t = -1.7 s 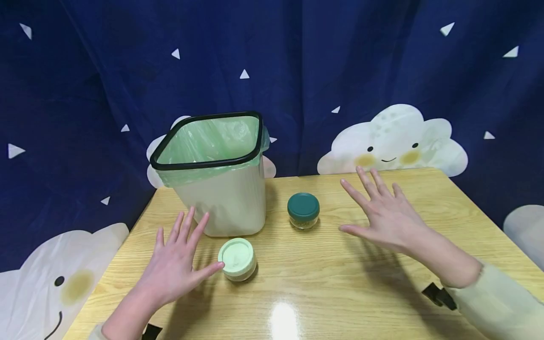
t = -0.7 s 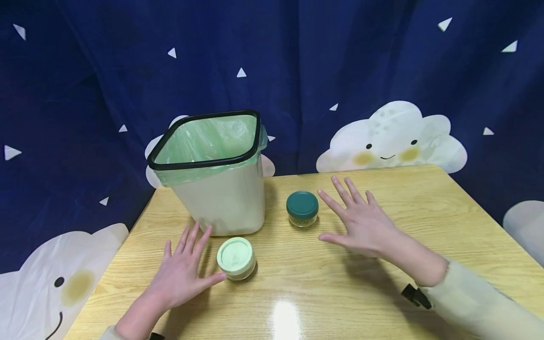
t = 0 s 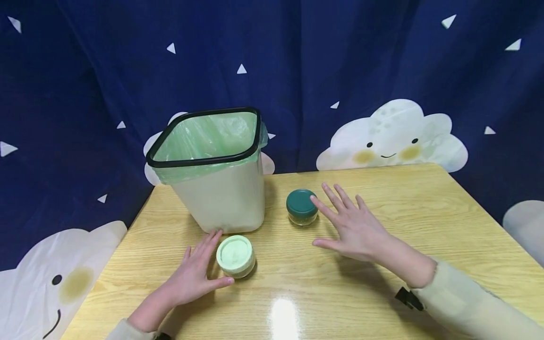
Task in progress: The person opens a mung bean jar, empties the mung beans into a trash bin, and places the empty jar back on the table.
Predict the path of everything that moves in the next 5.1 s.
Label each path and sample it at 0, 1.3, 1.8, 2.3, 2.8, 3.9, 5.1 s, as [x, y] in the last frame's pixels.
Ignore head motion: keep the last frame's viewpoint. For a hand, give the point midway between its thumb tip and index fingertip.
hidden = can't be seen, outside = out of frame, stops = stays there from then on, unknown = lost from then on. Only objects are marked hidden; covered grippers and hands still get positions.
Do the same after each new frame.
clear jar of mung beans: [238, 265] [238, 265] [240, 265] [244, 261] [247, 251] [257, 223] [266, 216]
light green jar lid: [234, 253] [235, 253] [237, 253] [242, 248] [247, 236] [269, 212] [279, 204]
left hand: [230, 254] [240, 259] [243, 258] [246, 255] [250, 244] [268, 221] [275, 215]
right hand: [315, 219] [301, 225] [297, 217] [292, 214] [290, 207] [274, 190] [274, 201]

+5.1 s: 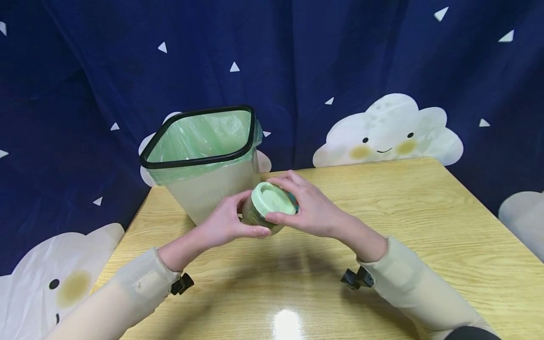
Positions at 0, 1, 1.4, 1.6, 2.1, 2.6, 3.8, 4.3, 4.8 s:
clear jar of mung beans: [261, 214] [264, 222] [267, 223] [268, 224] [268, 225] [266, 223] [264, 219] stops
light green jar lid: [274, 202] [277, 211] [279, 212] [280, 213] [280, 215] [279, 212] stops
left hand: [270, 214] [275, 226] [278, 227] [279, 229] [280, 229] [278, 225] stops
right hand: [269, 199] [270, 211] [271, 212] [273, 214] [274, 215] [273, 210] stops

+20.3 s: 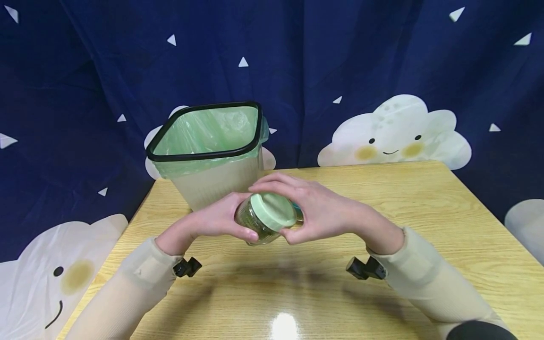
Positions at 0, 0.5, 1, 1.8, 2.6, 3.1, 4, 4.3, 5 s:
clear jar of mung beans: [257, 219] [256, 218] [255, 219] [254, 220] [252, 219] [253, 221] [248, 215] [242, 217] [228, 221]
light green jar lid: [273, 211] [272, 207] [272, 208] [270, 211] [268, 209] [270, 210] [292, 201] [298, 208] [299, 236]
left hand: [266, 223] [266, 224] [265, 224] [265, 225] [262, 224] [262, 226] [257, 221] [251, 222] [237, 224]
right hand: [269, 212] [263, 207] [264, 209] [264, 214] [263, 209] [267, 213] [287, 202] [293, 209] [294, 237]

